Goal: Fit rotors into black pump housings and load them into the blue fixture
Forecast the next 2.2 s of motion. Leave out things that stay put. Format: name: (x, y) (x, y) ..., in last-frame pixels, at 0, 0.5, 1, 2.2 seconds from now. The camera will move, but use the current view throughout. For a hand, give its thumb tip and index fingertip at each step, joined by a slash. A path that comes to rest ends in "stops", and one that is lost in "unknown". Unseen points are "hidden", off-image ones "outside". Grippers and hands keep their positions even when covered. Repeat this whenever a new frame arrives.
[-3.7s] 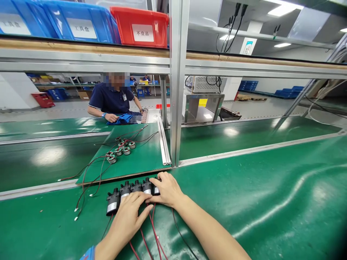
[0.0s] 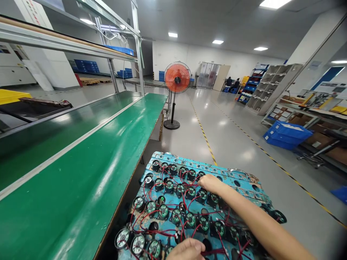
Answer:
right hand: (203, 185)/(203, 189) (194, 194)/(199, 194) outside unknown

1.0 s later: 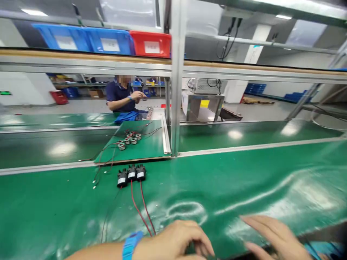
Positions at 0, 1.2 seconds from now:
bunch of black pumps with red wires: (132, 174) (123, 169)
left hand: (215, 259)/(220, 258) (123, 178)/(124, 169)
right hand: (244, 240)/(238, 218) (122, 183)/(129, 164)

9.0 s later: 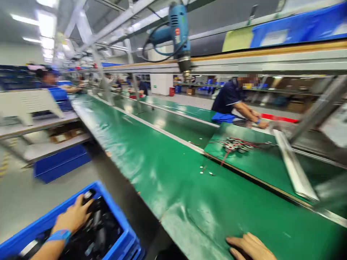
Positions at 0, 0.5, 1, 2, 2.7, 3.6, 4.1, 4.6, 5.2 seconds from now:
black pump housing: hidden hidden (141, 169) (190, 160) (190, 160) (190, 160) (190, 160) (190, 160) (194, 163)

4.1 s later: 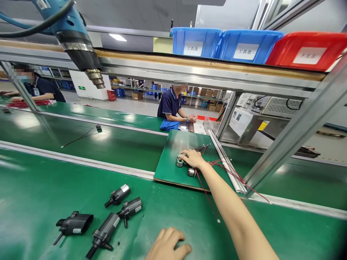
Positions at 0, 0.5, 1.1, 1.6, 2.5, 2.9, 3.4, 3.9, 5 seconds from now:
black pump housing: (131, 209) (131, 209) (141, 208) (176, 215) (196, 253) outside outside outside outside
black pump housing: (106, 231) (106, 231) (106, 231) (106, 231) (106, 231) (106, 231) (106, 231) (106, 231) (181, 237)
metal rotor with red wire: hidden (192, 172) (192, 172) (192, 171) (203, 238) outside (201, 258) outside hidden
right hand: (181, 155)/(181, 153) (198, 174)/(201, 173) (231, 157)/(229, 157) (196, 176)/(196, 165) (203, 237)/(202, 232) outside/(204, 253) outside/(201, 247) outside/(198, 257) (203, 167)/(210, 166)

